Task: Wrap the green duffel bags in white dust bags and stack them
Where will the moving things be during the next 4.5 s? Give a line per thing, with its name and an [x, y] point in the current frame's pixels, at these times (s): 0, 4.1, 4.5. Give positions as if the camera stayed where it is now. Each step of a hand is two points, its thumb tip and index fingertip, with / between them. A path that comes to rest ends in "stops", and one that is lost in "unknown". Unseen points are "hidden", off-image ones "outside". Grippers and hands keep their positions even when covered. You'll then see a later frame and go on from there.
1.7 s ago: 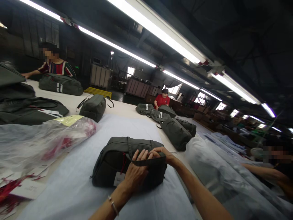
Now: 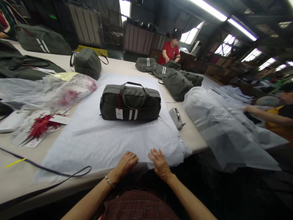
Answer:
green duffel bag with white stripes: [130, 104] [136, 119] [134, 121]
right hand: [156, 165]/[149, 154] [148, 131]/[146, 128] [147, 133]/[144, 127]

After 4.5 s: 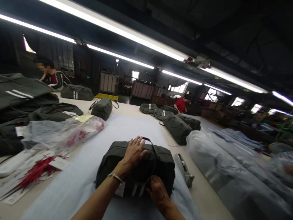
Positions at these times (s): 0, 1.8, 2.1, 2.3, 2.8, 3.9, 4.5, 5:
green duffel bag with white stripes: [136, 170] hidden [138, 150] [136, 163] stops
white translucent dust bag sheet: [130, 177] [130, 140] [137, 131] [135, 131] [138, 137] [137, 166] [137, 161] [139, 158]
right hand: [150, 190]/[146, 180] [149, 119]/[149, 118] [152, 121]/[153, 122] [153, 130]/[154, 134] [161, 148]/[158, 149] [159, 190]/[158, 192] [184, 153]/[186, 155] [188, 162]/[186, 165]

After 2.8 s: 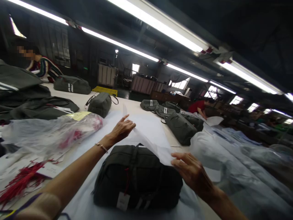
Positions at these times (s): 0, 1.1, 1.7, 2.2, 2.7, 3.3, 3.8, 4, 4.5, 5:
white translucent dust bag sheet: [144, 144] [140, 175] [142, 170] [144, 165] [141, 168] [145, 173] [143, 174] [144, 174] [144, 174] [141, 172]
left hand: [132, 126]/[133, 129] [107, 169]/[110, 154] [163, 182]/[171, 167] [160, 197]/[170, 183] [159, 182]/[168, 176] [157, 164]/[162, 160] [163, 156]/[164, 159] [163, 153]/[163, 157] [167, 153]/[169, 153] [167, 192]/[171, 189]
right hand: [176, 163]/[172, 164] [169, 207]/[167, 209] [196, 162]/[196, 162] [199, 171]/[195, 173] [203, 185]/[204, 182] [182, 186]/[181, 182] [185, 182]/[183, 180] [184, 179]/[182, 178] [185, 178]/[184, 178] [177, 204]/[173, 204]

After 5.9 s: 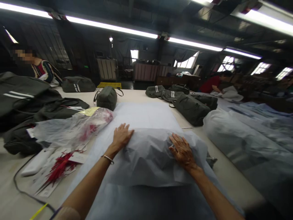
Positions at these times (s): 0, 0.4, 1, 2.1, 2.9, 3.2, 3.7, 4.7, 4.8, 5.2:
white translucent dust bag sheet: [151, 158] [147, 157] [142, 157] [159, 163] [148, 164] [138, 166] [139, 165] [152, 164] [150, 168] [143, 172]
left hand: [133, 131]/[130, 126] [114, 128]/[113, 131] [110, 129]/[108, 121] [178, 161]/[185, 152] [181, 169]/[186, 156] [181, 170]/[186, 157] [179, 155]/[185, 152] [99, 196]/[94, 202] [96, 214]/outside [99, 210]/[93, 203]
right hand: [170, 148]/[170, 137] [171, 147]/[170, 137] [171, 146]/[170, 136] outside outside outside [187, 143]/[189, 148] [181, 139]/[178, 137] [181, 139]/[179, 136] [180, 137]/[179, 135]

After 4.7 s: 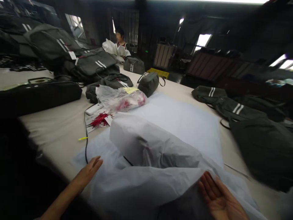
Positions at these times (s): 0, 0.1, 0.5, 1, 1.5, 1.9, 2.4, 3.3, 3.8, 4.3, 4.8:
white translucent dust bag sheet: [156, 171] [152, 174] [143, 171] [145, 158] [153, 159] [157, 158] [159, 158] [166, 158] [177, 169] [193, 181] [180, 177]
left hand: [104, 158]/[102, 157] [98, 167]/[99, 171] [99, 168]/[103, 157] [111, 127]/[107, 113] [158, 146]/[157, 141] [160, 142]/[157, 141] [164, 140]/[159, 139] [198, 182]/[207, 176] [197, 183]/[205, 171] [189, 174]/[203, 171] [201, 180]/[198, 171]
right hand: [213, 180]/[210, 173] [213, 180]/[212, 173] [213, 176]/[213, 173] [210, 175]/[211, 173] [212, 174]/[208, 170] [215, 175]/[209, 171] [196, 176]/[203, 164] [258, 191]/[244, 177] outside outside outside

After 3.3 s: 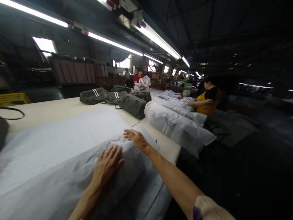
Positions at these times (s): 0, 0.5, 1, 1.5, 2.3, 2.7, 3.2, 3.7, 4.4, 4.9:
white translucent dust bag sheet: [92, 180] [105, 172] [119, 161] [108, 174] [92, 189] [93, 190] [86, 190] [86, 188] outside [58, 214]
small piece of clear tape: hidden hidden hidden hidden [157, 139] [119, 146] hidden hidden hidden hidden
left hand: [121, 158]/[121, 148] [120, 159]/[119, 147] [114, 162]/[118, 149] [119, 154]/[116, 152] [121, 155]/[121, 152] [121, 154]/[121, 152] [125, 155]/[120, 156] [127, 155]/[121, 155] outside outside
right hand: [129, 131]/[126, 130] [158, 149]/[157, 145] [161, 136]/[161, 138] [150, 137]/[151, 139] [155, 136]/[157, 139] [122, 146]/[121, 146] [116, 147]/[114, 148] [118, 141]/[106, 139] [45, 217]/[44, 197] [54, 189]/[65, 186]

